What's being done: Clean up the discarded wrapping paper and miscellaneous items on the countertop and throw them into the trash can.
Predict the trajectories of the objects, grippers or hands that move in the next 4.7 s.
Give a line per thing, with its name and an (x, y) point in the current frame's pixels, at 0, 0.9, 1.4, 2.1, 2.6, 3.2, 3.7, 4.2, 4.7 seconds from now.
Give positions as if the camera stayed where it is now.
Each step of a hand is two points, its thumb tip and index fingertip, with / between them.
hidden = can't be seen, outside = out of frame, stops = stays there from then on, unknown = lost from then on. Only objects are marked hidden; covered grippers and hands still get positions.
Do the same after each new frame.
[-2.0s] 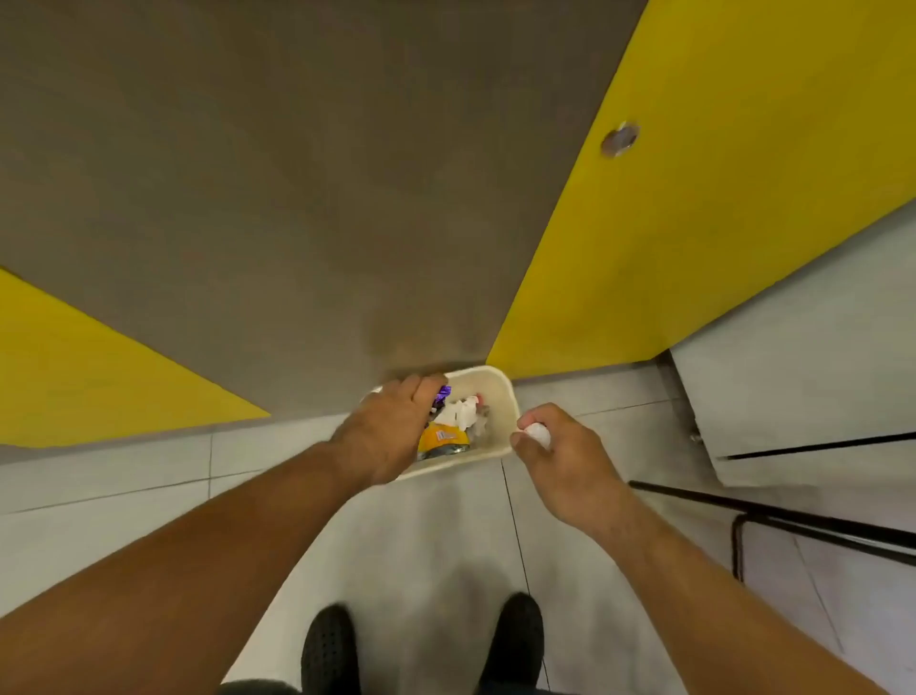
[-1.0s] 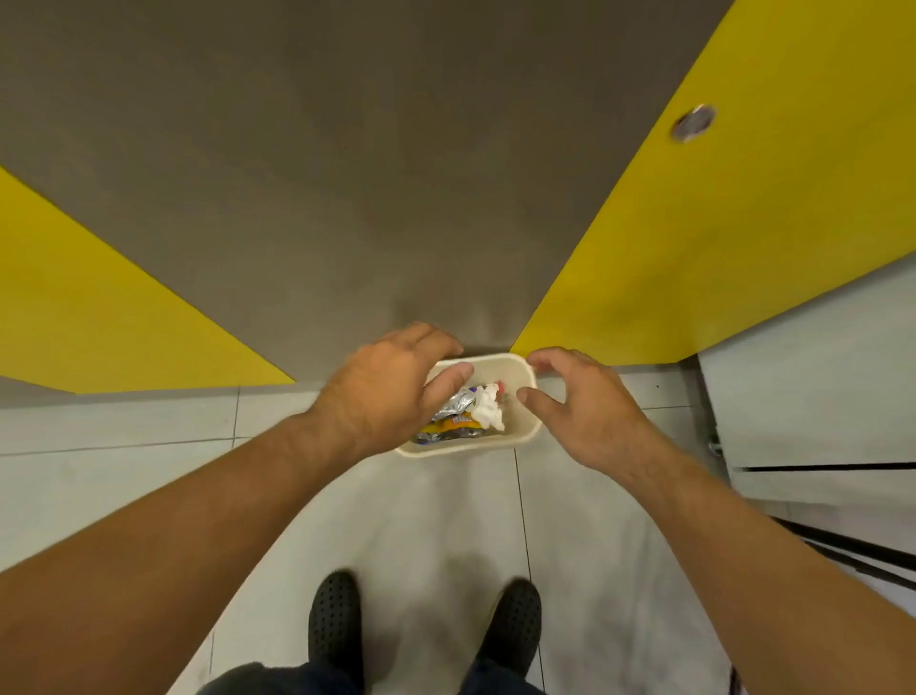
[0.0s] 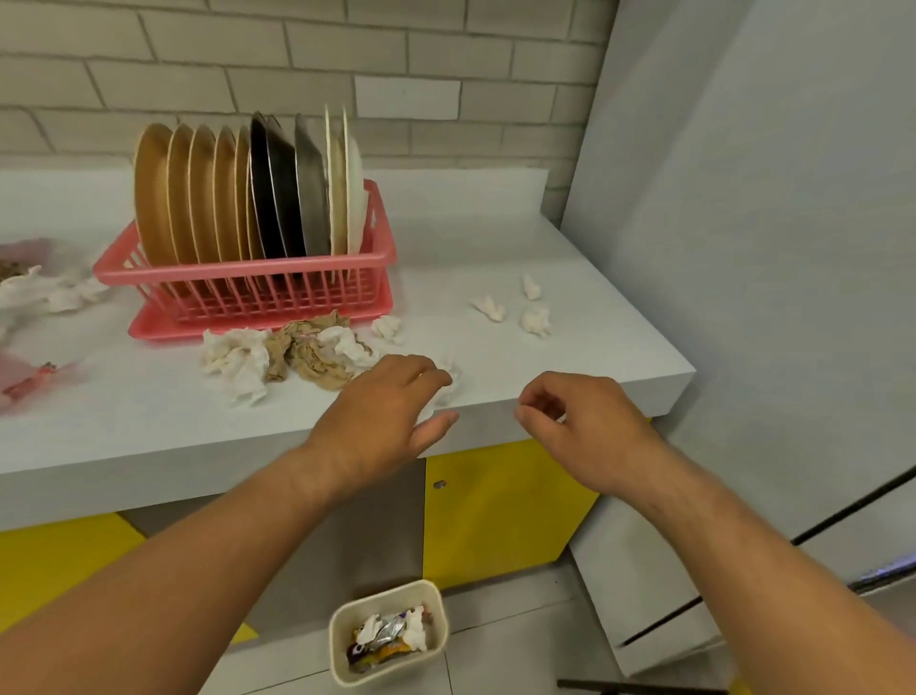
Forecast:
crumpled white tissue: (445, 390) hidden hidden hidden hidden (256, 567) (357, 654) (361, 650) (365, 646)
small white tissue scrap: (531, 287) (531, 287) (531, 287) (548, 295) (452, 356) (374, 558) (422, 653) (423, 639) (400, 622)
left hand: (453, 413)/(447, 381) (476, 357)/(446, 367) (483, 311)/(454, 332) (469, 323)/(441, 350) (374, 373)/(342, 403) (270, 567)/(261, 579) (363, 649)/(361, 655) (385, 632)/(382, 615) (363, 630)/(360, 623)
right hand: (518, 407)/(518, 414) (526, 320)/(534, 311) (547, 312)/(540, 313) (537, 297)/(546, 305) (424, 344)/(439, 372) (361, 550)/(375, 575) (410, 647)/(416, 665) (414, 638)/(417, 638) (393, 635)/(400, 600)

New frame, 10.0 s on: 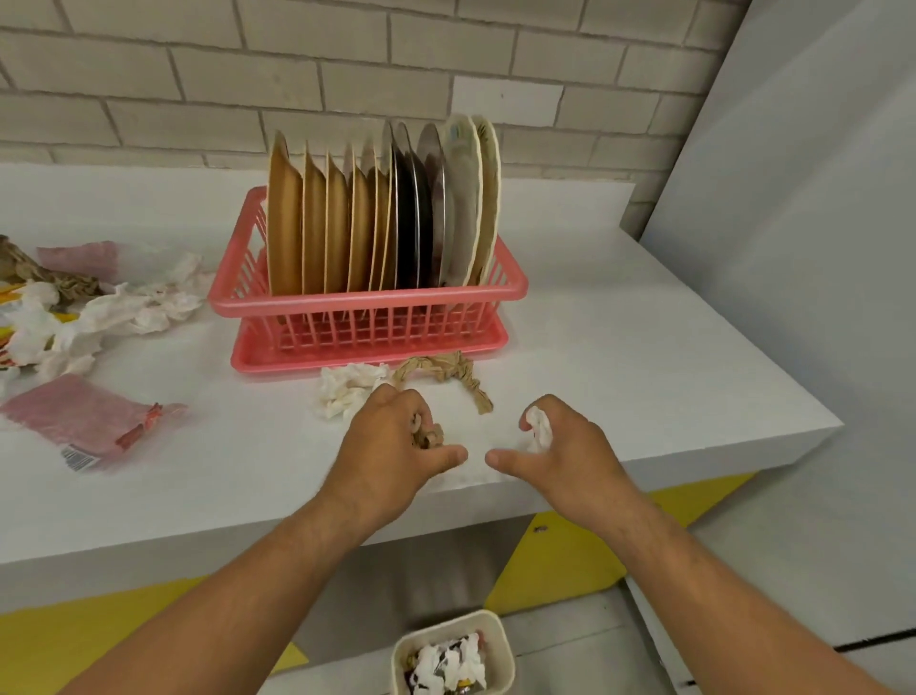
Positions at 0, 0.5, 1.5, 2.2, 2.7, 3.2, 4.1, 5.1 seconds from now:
crumpled white napkin: (537, 427) (586, 492) hidden (462, 680) (462, 680) (462, 680) hidden hidden
crumpled brown paper: (426, 433) (450, 479) hidden (433, 691) (433, 691) (433, 691) hidden hidden
left hand: (462, 442)/(434, 440) (479, 481)/(487, 477) (449, 672)/(443, 666) (436, 661)/(432, 649) (483, 629)/(476, 611) (419, 531)/(418, 502) (392, 406)/(383, 389) (398, 382)/(394, 377)
right hand: (485, 449)/(522, 431) (565, 498)/(572, 502) outside (459, 681)/(465, 639) (503, 613)/(504, 593) (488, 500)/(489, 482) (427, 376)/(431, 340) (450, 381)/(454, 412)

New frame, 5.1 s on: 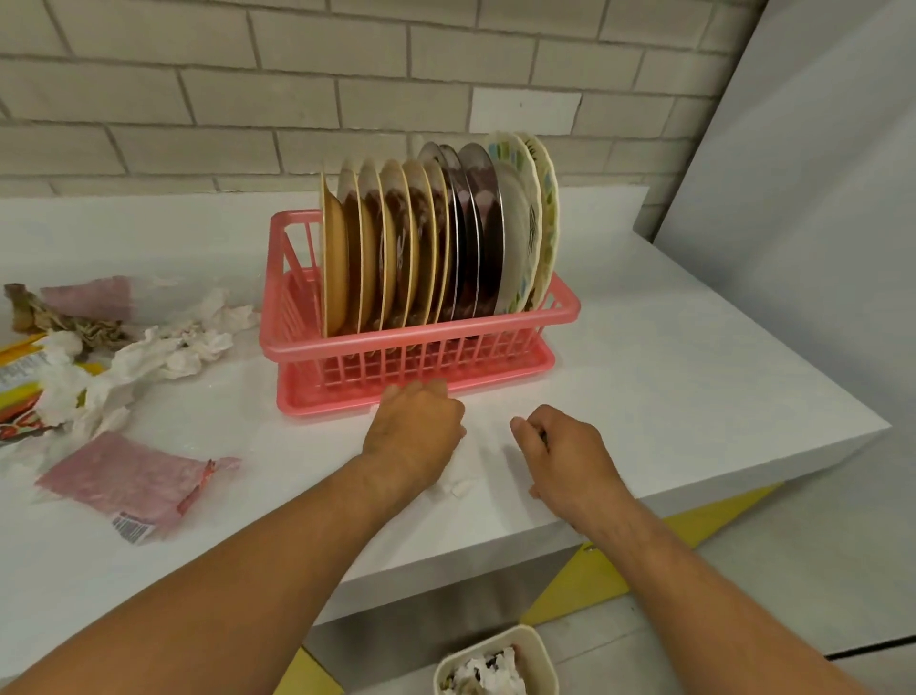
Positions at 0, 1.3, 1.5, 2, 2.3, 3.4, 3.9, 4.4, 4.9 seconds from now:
twisted brown paper strip: hidden (476, 428) (469, 431) (453, 437) hidden hidden outside outside outside
long crumpled white tissue: (457, 476) (457, 476) (457, 476) (426, 449) (457, 441) (677, 565) (594, 676) (542, 679) (513, 684)
left hand: (458, 416)/(449, 410) (384, 386)/(384, 403) (364, 396)/(339, 437) (351, 410)/(344, 446) (381, 425)/(382, 450) (603, 577)/(589, 638) outside outside/(484, 667) outside/(473, 669)
right hand: (519, 414)/(525, 446) (440, 430)/(456, 438) (374, 449)/(407, 420) (441, 444)/(435, 441) (446, 429)/(438, 424) (642, 545)/(665, 594) (599, 662)/(599, 678) (537, 676)/(533, 673) (518, 671)/(521, 648)

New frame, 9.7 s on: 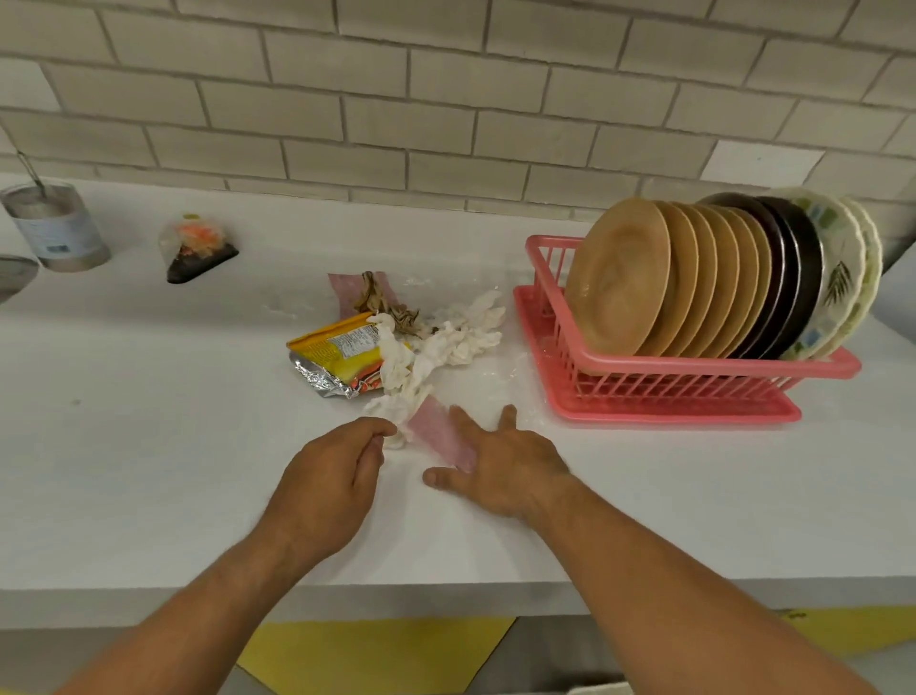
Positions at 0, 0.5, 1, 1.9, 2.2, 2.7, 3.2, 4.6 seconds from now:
white tissue clump: hidden hidden hidden (788, 664) outside outside outside outside
pink plastic wrapper: (442, 433) (513, 439) (524, 449) outside outside outside outside outside
left hand: (373, 438)/(393, 426) (389, 443)/(408, 430) (421, 457)/(438, 445) (851, 663)/(830, 690) outside outside outside outside/(809, 655)
right hand: (428, 471)/(457, 404) (495, 441)/(516, 446) (526, 454)/(532, 446) (870, 640)/(887, 677) outside outside outside outside/(855, 642)

